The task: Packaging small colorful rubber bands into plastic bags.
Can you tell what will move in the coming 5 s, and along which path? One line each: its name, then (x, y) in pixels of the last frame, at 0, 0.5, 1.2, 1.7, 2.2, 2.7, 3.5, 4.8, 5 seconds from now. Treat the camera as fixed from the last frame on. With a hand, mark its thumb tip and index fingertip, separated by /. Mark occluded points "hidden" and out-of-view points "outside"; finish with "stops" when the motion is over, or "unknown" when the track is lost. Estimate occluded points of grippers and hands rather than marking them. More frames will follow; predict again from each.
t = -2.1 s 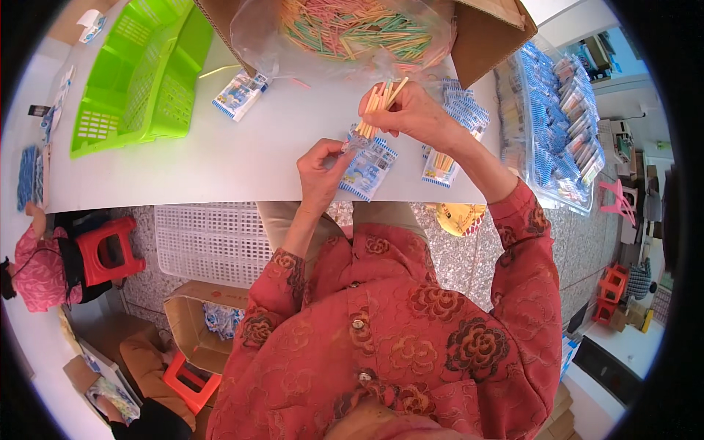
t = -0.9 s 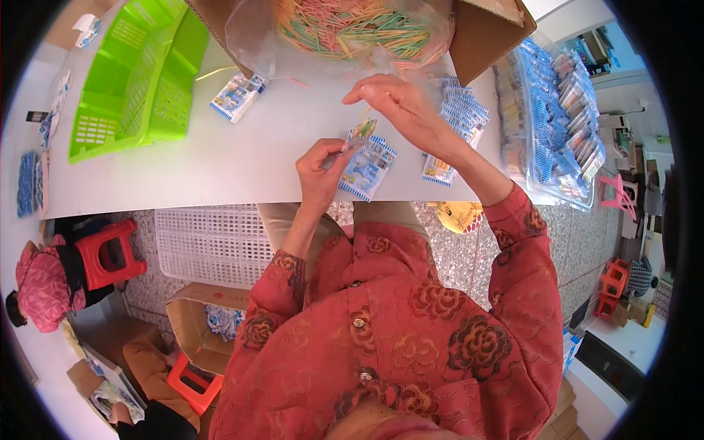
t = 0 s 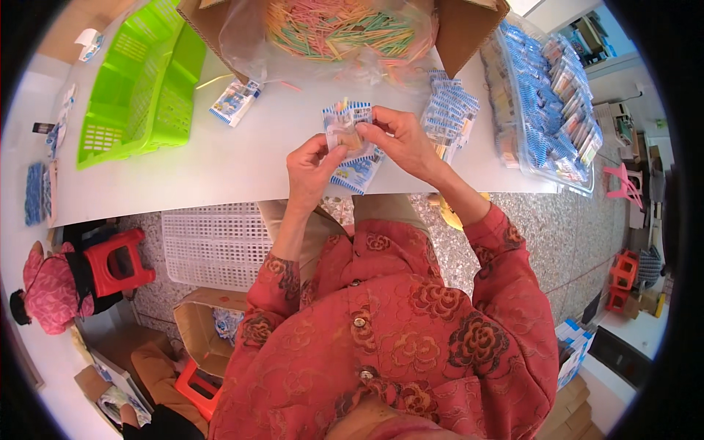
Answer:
blue-striped clear plastic bag: (348, 130) (358, 134) (422, 155) (434, 142) (438, 144) (436, 151) stops
blue-striped clear plastic bag: (359, 172) (359, 172) (359, 172) (359, 172) (359, 172) (359, 172) (363, 157) (356, 156) (354, 156)
bunch of colorful rubber bands: (349, 139) (356, 148) (419, 162) (429, 145) (433, 148) stops
left hand: (341, 148)/(341, 138) (338, 146)/(336, 139) (388, 176)/(386, 160) (419, 202)/(428, 171) (416, 202)/(424, 179) (337, 166)/(329, 166) (316, 73)/(308, 72) (357, 175)/(350, 177) (353, 171)/(346, 174)
right hand: (358, 132)/(353, 131) (365, 142)/(357, 135) (420, 163)/(420, 156) (435, 147)/(442, 142) (444, 156)/(460, 138) (383, 162)/(391, 137) (377, 151)/(374, 150) (371, 153)/(365, 129) (375, 160)/(367, 136)

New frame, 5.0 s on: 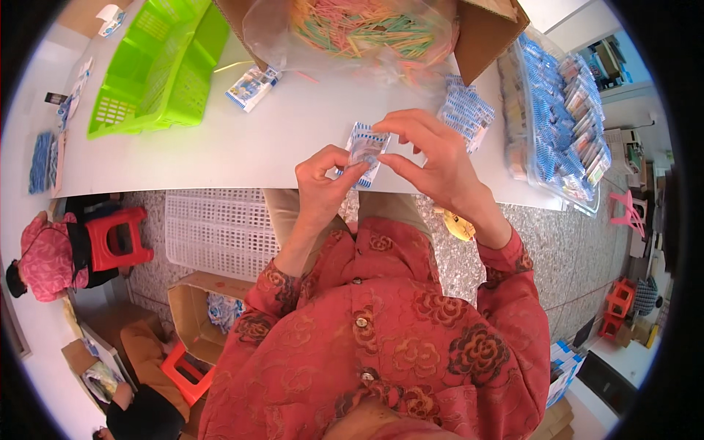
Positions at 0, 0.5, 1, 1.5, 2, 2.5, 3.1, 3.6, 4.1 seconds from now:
blue-striped clear plastic bag: (366, 150) (353, 155) (344, 140) (353, 144) (352, 143) (353, 145) (351, 146) (355, 143) (357, 143)
bunch of colorful rubber bands: hidden hidden hidden hidden hidden hidden (419, 25) (392, 89) (376, 104)
left hand: (362, 167)/(355, 169) (350, 162)/(349, 157) (347, 152)/(342, 156) (351, 159)/(346, 160) (352, 159)/(344, 163) (352, 160)/(347, 162) (352, 159)/(347, 160) (353, 155)/(349, 155) (356, 155)/(348, 156)
right hand: (386, 156)/(380, 132) (354, 169)/(361, 159) (413, 44)/(408, 37) (432, 34)/(421, 26) (407, 45)/(399, 37) (402, 49)/(399, 45) (408, 37)/(407, 35) (382, 97)/(383, 94) (361, 119)/(360, 120)

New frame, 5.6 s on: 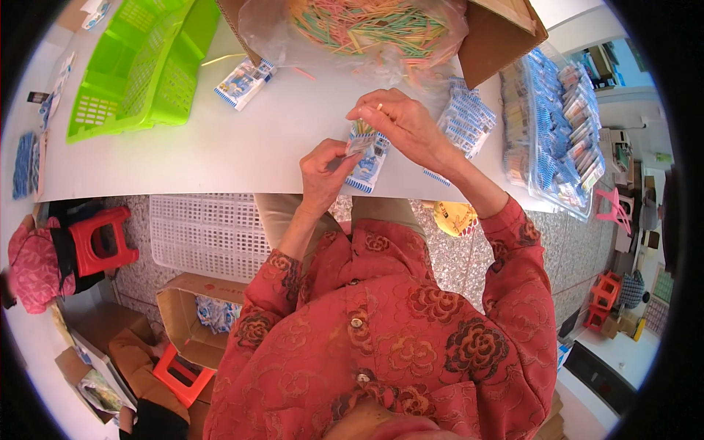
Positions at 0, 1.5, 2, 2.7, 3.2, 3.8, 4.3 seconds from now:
blue-striped clear plastic bag: (360, 141) (411, 183) (445, 173) (456, 170) stops
bunch of colorful rubber bands: (364, 129) (388, 177) (425, 170) (443, 165) (449, 164) stops
left hand: (356, 157)/(351, 152) (368, 162)/(365, 155) (357, 169)/(352, 154) (358, 179)/(337, 147) (362, 180)/(351, 151) (350, 163)/(343, 153) (352, 161)/(349, 163)
right hand: (363, 115)/(354, 116) (384, 157)/(378, 142) (424, 162)/(428, 150) (434, 153)/(446, 133) (372, 144)/(372, 127) (372, 145)/(374, 136) (373, 142)/(374, 136)

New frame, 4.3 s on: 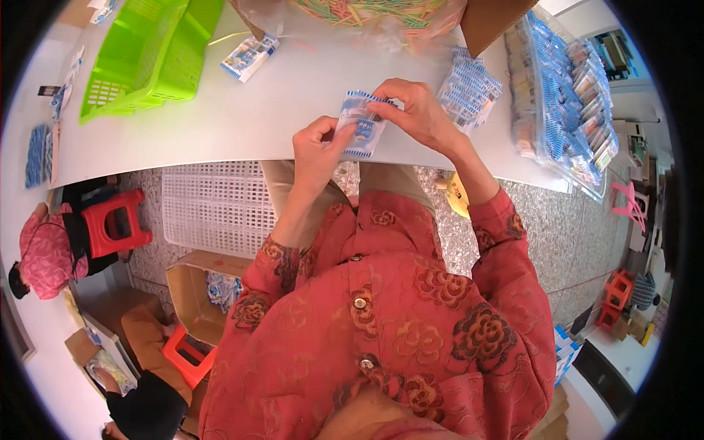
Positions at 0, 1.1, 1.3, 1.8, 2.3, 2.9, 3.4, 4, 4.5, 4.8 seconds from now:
blue-striped clear plastic bag: (362, 124) (395, 126) (386, 135) (382, 129) (368, 119) (363, 123) (349, 124) (345, 94) (360, 103) (350, 119)
left hand: (352, 129)/(350, 131) (352, 108)/(345, 101) (376, 132)/(375, 135) (373, 141)/(368, 145) (364, 135)/(356, 136) (363, 137)/(356, 135) (351, 127)/(348, 123) (351, 117)/(346, 117) (358, 122)/(349, 122) (355, 125)/(350, 121)
right hand: (372, 108)/(373, 104) (409, 111)/(407, 107) (395, 115)/(392, 112) (384, 119)/(388, 114) (391, 128)/(384, 106) (366, 130)/(377, 124) (352, 121)/(354, 117) (356, 91)/(346, 73) (364, 107)/(356, 91) (353, 117)/(356, 109)

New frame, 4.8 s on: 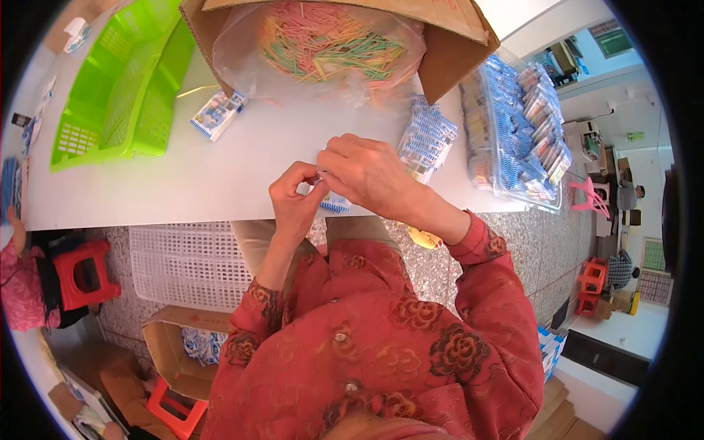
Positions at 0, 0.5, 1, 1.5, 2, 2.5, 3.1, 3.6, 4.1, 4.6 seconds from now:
blue-striped clear plastic bag: (322, 177) (320, 174) (329, 161) (336, 169) (336, 170) (340, 168) (324, 173) (320, 178) stops
left hand: (326, 181)/(320, 177) (320, 178)/(319, 173) (327, 177)/(325, 175) (332, 181)/(332, 178) (330, 186)/(329, 179) (330, 187)/(327, 183) (316, 189)/(313, 186) stops
right hand: (327, 177)/(330, 169) (326, 180)/(330, 174) (336, 170)/(331, 161) (338, 181)/(335, 170) (345, 181)/(334, 165) (366, 155)/(363, 141) (392, 65)/(390, 63) (380, 64)/(372, 60) (366, 70)/(364, 65) (363, 73)/(359, 66)

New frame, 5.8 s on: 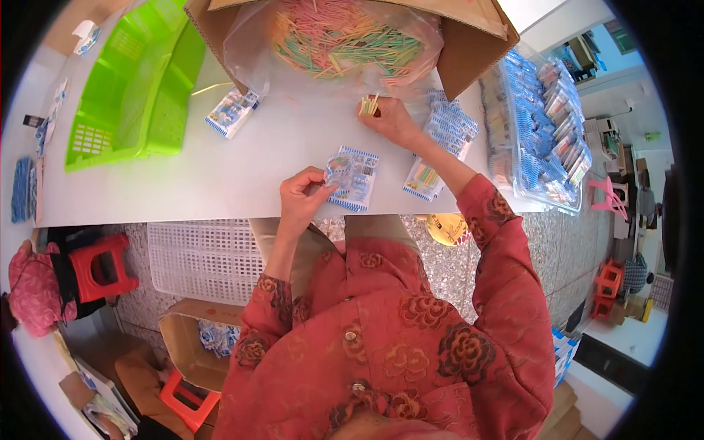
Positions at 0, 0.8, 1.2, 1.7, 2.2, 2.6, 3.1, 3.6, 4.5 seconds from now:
blue-striped clear plastic bag: (339, 174) (344, 174) (343, 176) (347, 165) (345, 165) (336, 162) (347, 170) (374, 179) (426, 163)
bunch of colorful rubber bands: (370, 106) (357, 144) (355, 149) (348, 154) (347, 156) (338, 159) (341, 180) (369, 186) (422, 166)
left hand: (333, 187)/(329, 183) (338, 186)/(333, 183) (338, 186)/(333, 183) (335, 184)/(335, 178) (334, 184)/(336, 178) (333, 182)/(334, 175) (327, 176)/(331, 172) (362, 191)/(360, 184) (410, 213)/(419, 190)
right hand: (361, 115)/(360, 112) (345, 165)/(344, 161) (343, 169)/(342, 164) (343, 141)/(332, 144) (350, 135)/(332, 144) (353, 145)/(337, 129) (363, 160)/(357, 159) (377, 192)/(370, 174) (425, 167)/(438, 149)

